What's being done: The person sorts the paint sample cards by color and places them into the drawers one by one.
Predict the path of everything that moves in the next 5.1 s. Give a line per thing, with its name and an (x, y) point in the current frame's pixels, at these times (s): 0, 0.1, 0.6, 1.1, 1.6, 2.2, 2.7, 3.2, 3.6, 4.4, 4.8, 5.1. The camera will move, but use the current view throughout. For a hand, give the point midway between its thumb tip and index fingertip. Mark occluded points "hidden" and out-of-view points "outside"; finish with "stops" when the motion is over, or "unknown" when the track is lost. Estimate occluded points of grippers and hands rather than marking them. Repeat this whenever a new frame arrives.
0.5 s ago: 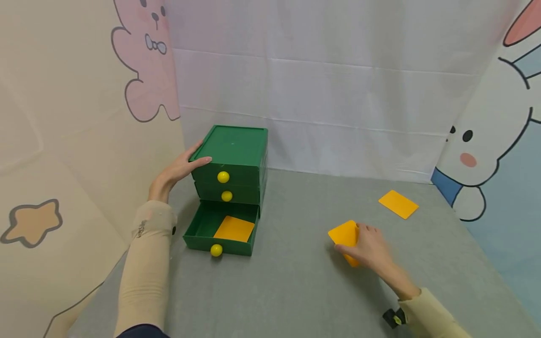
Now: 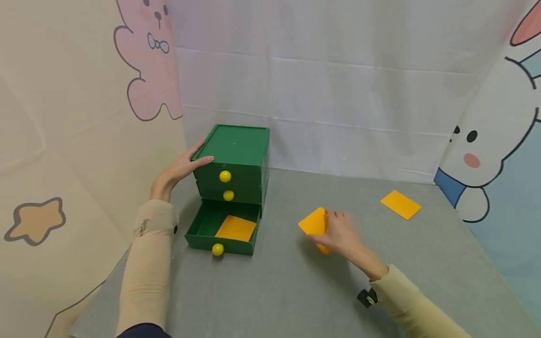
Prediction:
yellow paint sample card: (317, 227) (312, 226) (282, 223) (252, 221) (233, 220) (229, 221) (236, 227) stops
right hand: (316, 225) (311, 224) (280, 221) (250, 219) (231, 219) (226, 222) (286, 206) (398, 200) (406, 206) (391, 203) stops

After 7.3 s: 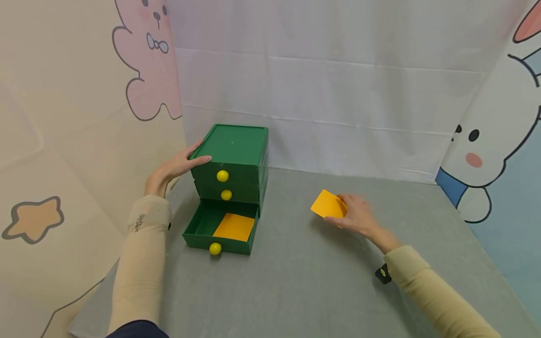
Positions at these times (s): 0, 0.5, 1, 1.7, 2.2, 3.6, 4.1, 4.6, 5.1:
yellow paint sample card: (330, 207) (305, 210) (278, 214) (239, 220) (227, 228) (214, 231) stops
right hand: (331, 208) (306, 212) (279, 216) (241, 220) (228, 222) (203, 257) (204, 255) (207, 253) (209, 249)

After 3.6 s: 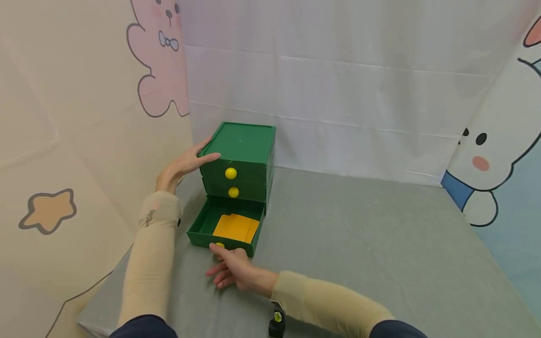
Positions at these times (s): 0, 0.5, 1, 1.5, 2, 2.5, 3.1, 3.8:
green drawer with yellow knob: (227, 229) (227, 228) (229, 224) (230, 220) (234, 215) (235, 210) (237, 205) (238, 201)
right hand: (210, 252) (211, 250) (214, 249) (215, 244) (219, 238) (221, 232) (224, 225) (228, 218)

